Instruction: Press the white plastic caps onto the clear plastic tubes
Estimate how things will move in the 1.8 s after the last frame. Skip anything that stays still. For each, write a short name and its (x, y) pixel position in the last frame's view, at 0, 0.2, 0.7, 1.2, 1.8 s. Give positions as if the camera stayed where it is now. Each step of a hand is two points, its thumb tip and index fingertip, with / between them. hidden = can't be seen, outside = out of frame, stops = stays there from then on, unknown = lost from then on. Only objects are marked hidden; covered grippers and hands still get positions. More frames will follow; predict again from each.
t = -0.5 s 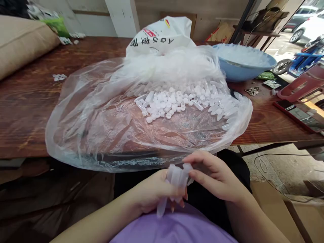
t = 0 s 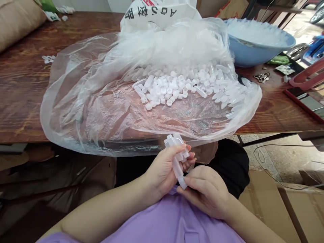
bunch of clear plastic tubes: (176, 148) (176, 139) (169, 122) (167, 122) (171, 130)
white plastic cap: (184, 184) (186, 175) (192, 151) (188, 151) (185, 157)
left hand: (184, 146)/(185, 147) (185, 135)/(185, 136) (185, 119)/(183, 118) (182, 119)/(181, 119) (186, 132)/(190, 135)
right hand: (183, 190)/(180, 185) (187, 179)/(181, 179) (194, 155)/(185, 150) (192, 146)/(182, 156) (187, 151)/(186, 169)

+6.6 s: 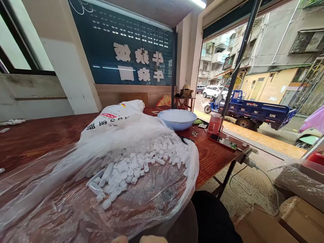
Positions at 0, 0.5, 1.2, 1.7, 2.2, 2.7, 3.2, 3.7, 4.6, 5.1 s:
white plastic cap: hidden hidden (142, 193) outside outside outside outside outside hidden hidden

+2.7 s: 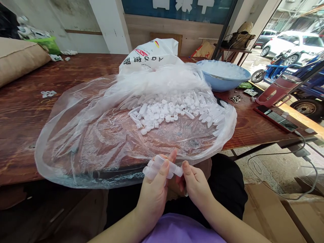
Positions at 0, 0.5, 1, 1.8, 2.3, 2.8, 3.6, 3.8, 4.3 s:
bunch of clear plastic tubes: (159, 168) (157, 173) (160, 182) (170, 182) (175, 182) (174, 182) (172, 183) (173, 184) (176, 185)
white plastic cap: (179, 171) (178, 174) (179, 178) hidden hidden hidden hidden hidden hidden
white plastic cap: hidden hidden hidden hidden (125, 124) (164, 148) (183, 186) stops
left hand: (168, 160)/(168, 158) (168, 167)/(166, 164) (173, 174)/(172, 171) unknown
right hand: (184, 162)/(177, 185) (176, 172)/(174, 180) (174, 159)/(176, 182) (135, 125)/(137, 123) (127, 128)/(125, 126) (168, 149)/(161, 147) (188, 188)/(179, 184) (186, 194)/(180, 187) (186, 183)/(183, 188)

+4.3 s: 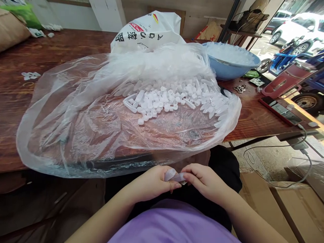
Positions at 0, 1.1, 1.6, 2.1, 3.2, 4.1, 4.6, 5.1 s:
bunch of clear plastic tubes: (173, 176) hidden (169, 177) (174, 183) (173, 188) (178, 189) (178, 171) hidden
white plastic cap: hidden hidden (198, 104) hidden (178, 187) (183, 188) (182, 173) hidden
right hand: (184, 175)/(180, 178) (205, 114)/(200, 111) (199, 105)/(199, 103) (179, 191)/(168, 183) (178, 188)/(177, 190) (176, 195)/(180, 188) (184, 168)/(186, 167) (198, 114)/(199, 112)

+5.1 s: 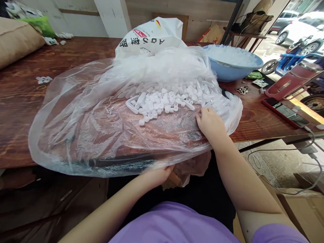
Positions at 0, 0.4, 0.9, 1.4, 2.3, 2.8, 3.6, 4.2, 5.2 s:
white plastic cap: (198, 114) (208, 129) (218, 136) (196, 167) (184, 174) hidden hidden hidden hidden
clear plastic tube: hidden hidden (204, 135) (187, 168) (178, 174) (178, 180) hidden hidden hidden
white plastic cap: hidden hidden hidden hidden hidden hidden hidden (163, 127) (175, 174)
clear plastic tube: hidden hidden hidden hidden hidden hidden hidden (127, 111) (168, 176)
left hand: (180, 164)/(183, 158) (186, 112)/(189, 112) (201, 137)/(202, 134) (186, 173)/(188, 170) (176, 179)/(179, 178) (180, 185)/(180, 183) (129, 116)/(135, 121) (126, 118)/(126, 115) (172, 181)/(170, 186)
right hand: (198, 115)/(200, 113) (206, 136)/(205, 124) (214, 143)/(218, 134) (199, 159)/(197, 172) (184, 170)/(183, 179) (183, 167)/(184, 182) (156, 117)/(154, 117) (163, 133)/(159, 125) (175, 181)/(170, 167)

